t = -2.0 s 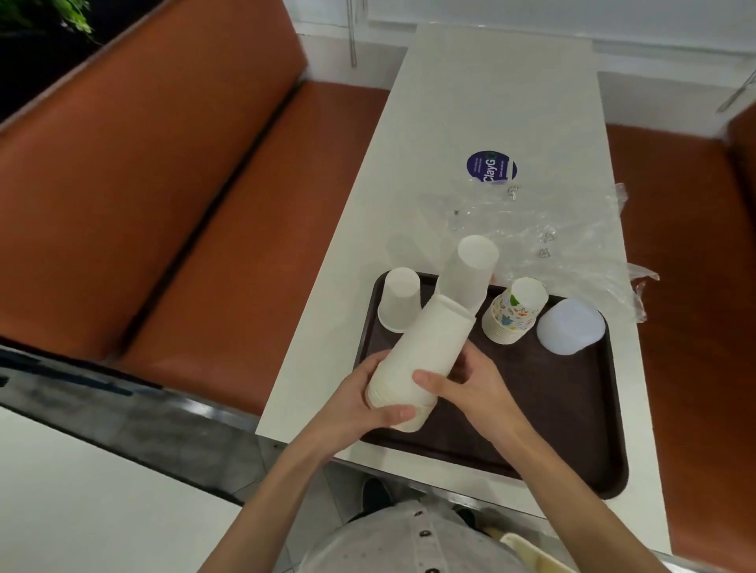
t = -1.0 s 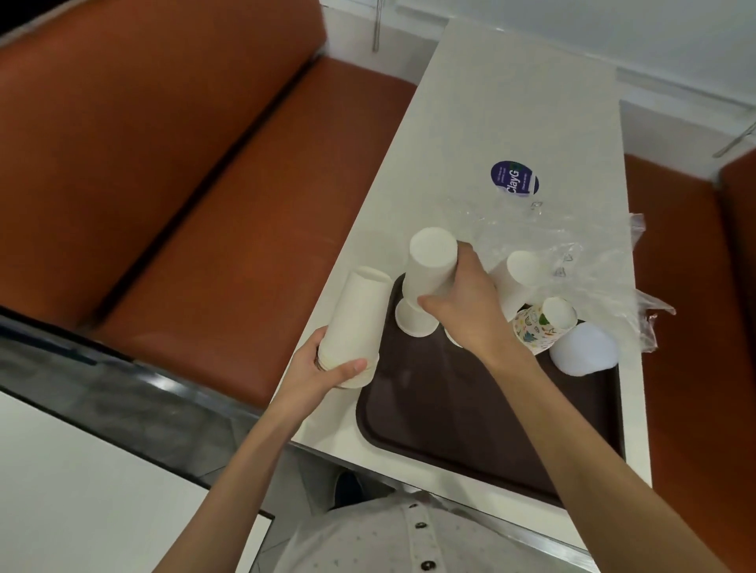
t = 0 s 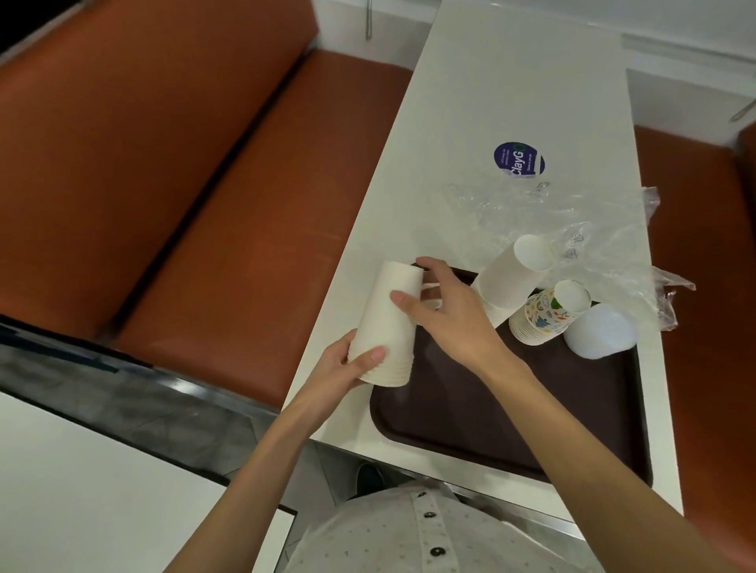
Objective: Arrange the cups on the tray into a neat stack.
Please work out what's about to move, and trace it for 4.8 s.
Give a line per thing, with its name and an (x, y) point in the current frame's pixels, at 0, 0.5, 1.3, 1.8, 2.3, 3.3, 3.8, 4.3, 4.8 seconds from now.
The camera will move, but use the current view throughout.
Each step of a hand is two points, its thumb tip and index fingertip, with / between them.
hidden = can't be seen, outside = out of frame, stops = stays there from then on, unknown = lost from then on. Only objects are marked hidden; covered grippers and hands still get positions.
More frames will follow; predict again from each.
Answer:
stack of white paper cups: (389, 325) (393, 316) (380, 323) (381, 323) (398, 343) (399, 311) (401, 335) (379, 330) (395, 307)
white paper cup: (390, 317) (395, 308) (464, 231) (438, 281) hidden hidden hidden hidden hidden
white paper cup: hidden hidden hidden hidden hidden (401, 303) (423, 243) (462, 219) (441, 286)
left hand: (389, 350)/(382, 334) (394, 338)/(390, 326) (385, 349)/(375, 326) (386, 351)/(378, 327) (406, 358)/(396, 322) (401, 349)/(390, 313) (405, 366)/(393, 320) (384, 370)/(373, 332) (398, 348)/(389, 315)
right hand: (393, 289)/(414, 258) (415, 262)/(419, 255) (471, 225)/(488, 179) (433, 250)/(437, 223) (420, 250)/(432, 220) (402, 266)/(410, 248) (430, 219)/(440, 197) (464, 212)/(490, 155) (429, 252)/(431, 230)

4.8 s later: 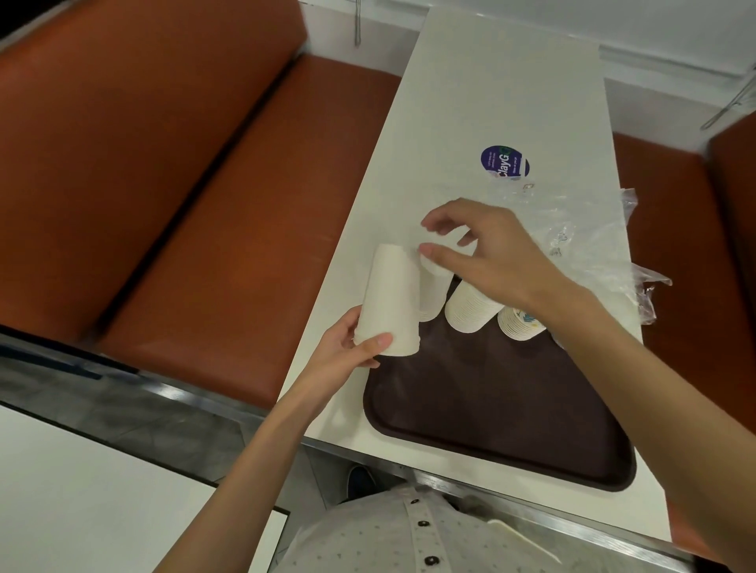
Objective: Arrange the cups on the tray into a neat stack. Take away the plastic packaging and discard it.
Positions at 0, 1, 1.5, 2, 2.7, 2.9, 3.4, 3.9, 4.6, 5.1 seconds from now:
stack of white paper cups: (390, 300) (390, 319) (390, 309) (378, 316) (406, 305) (397, 287) (455, 234) (435, 279) stops
white paper cup: hidden (441, 228) (433, 226) (438, 268) hidden hidden hidden hidden hidden hidden
left hand: (393, 339)/(383, 308) (395, 358)/(385, 321) (397, 345)/(386, 314) (380, 351)/(376, 322) (403, 341)/(399, 306) (384, 325)/(374, 296) (381, 324)/(385, 306) (389, 331)/(392, 317) (369, 368)/(384, 333) (366, 370)/(384, 338)
right hand: (423, 244)/(425, 224) (448, 191)/(459, 167) (445, 193)/(456, 169) (446, 231)/(460, 186) (409, 263)/(405, 244) (415, 251)/(414, 226) (457, 219)/(470, 175) (432, 290)/(425, 267) (603, 391)/(604, 386) (617, 426)/(623, 414)

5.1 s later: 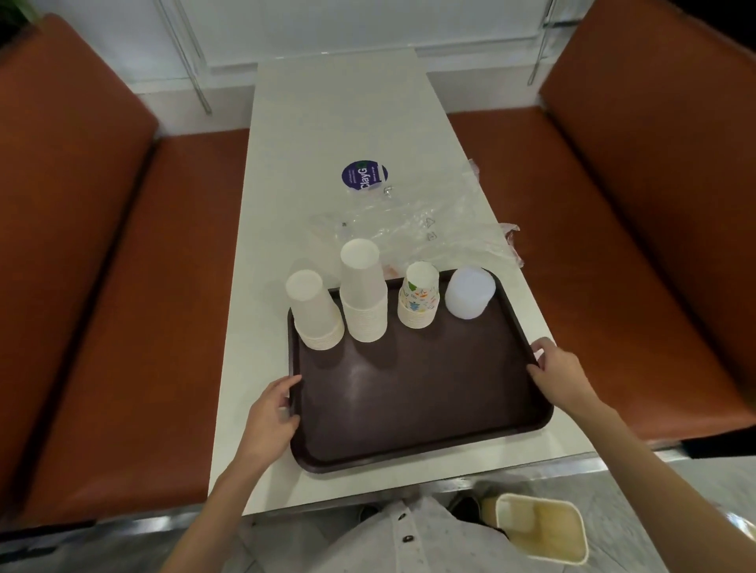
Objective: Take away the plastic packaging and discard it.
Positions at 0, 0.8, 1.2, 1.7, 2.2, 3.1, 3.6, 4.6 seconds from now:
clear plastic packaging: (419, 225) (419, 225) (419, 225) (437, 222) (418, 215) (443, 179) (438, 190) (581, 213)
left hand: (292, 418)/(300, 380) (469, 218)/(470, 196) (432, 260)/(432, 206) (425, 239)/(428, 221) (407, 215)/(402, 202) (447, 167)/(434, 168) (428, 180)/(431, 184) (573, 169)/(600, 169)
right hand: (531, 366)/(533, 353) (510, 320)/(520, 335) (511, 321)/(518, 333) (513, 319)/(521, 334) (514, 320)/(524, 336) (516, 316)/(523, 330) (513, 324)/(523, 343) (730, 246)/outside

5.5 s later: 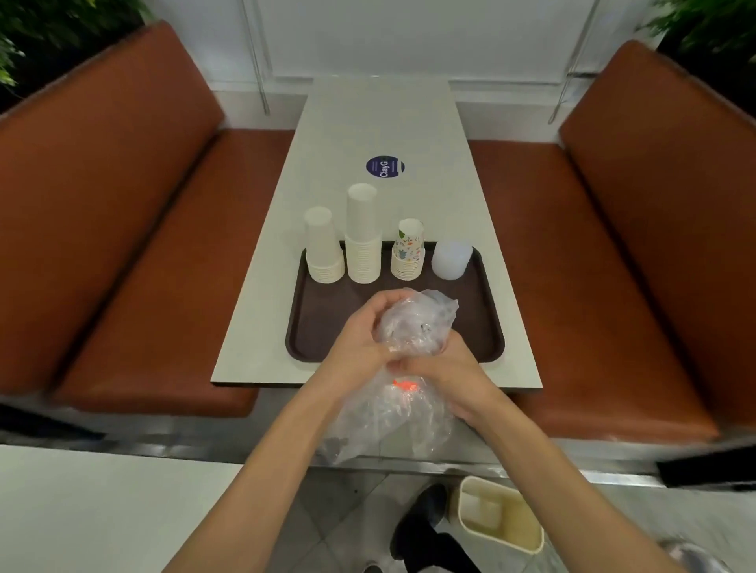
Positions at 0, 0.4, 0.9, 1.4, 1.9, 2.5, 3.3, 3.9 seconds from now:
clear plastic packaging: (402, 366) (443, 410) (523, 461) (552, 550) (566, 556) (531, 518) (498, 505) (498, 505)
left hand: (425, 351)/(416, 296) (402, 422)/(404, 382) (545, 509)/(505, 449) (529, 564)/(526, 562) outside/(555, 559) (519, 526)/(511, 501) (464, 525)/(454, 499) (463, 526)/(458, 503)
right hand: (388, 374)/(385, 328) (436, 396)/(447, 369) (512, 454)/(507, 449) (591, 521)/(557, 529) (578, 551)/(555, 541) (532, 522)/(542, 514) (495, 524)/(517, 502) (494, 520)/(496, 515)

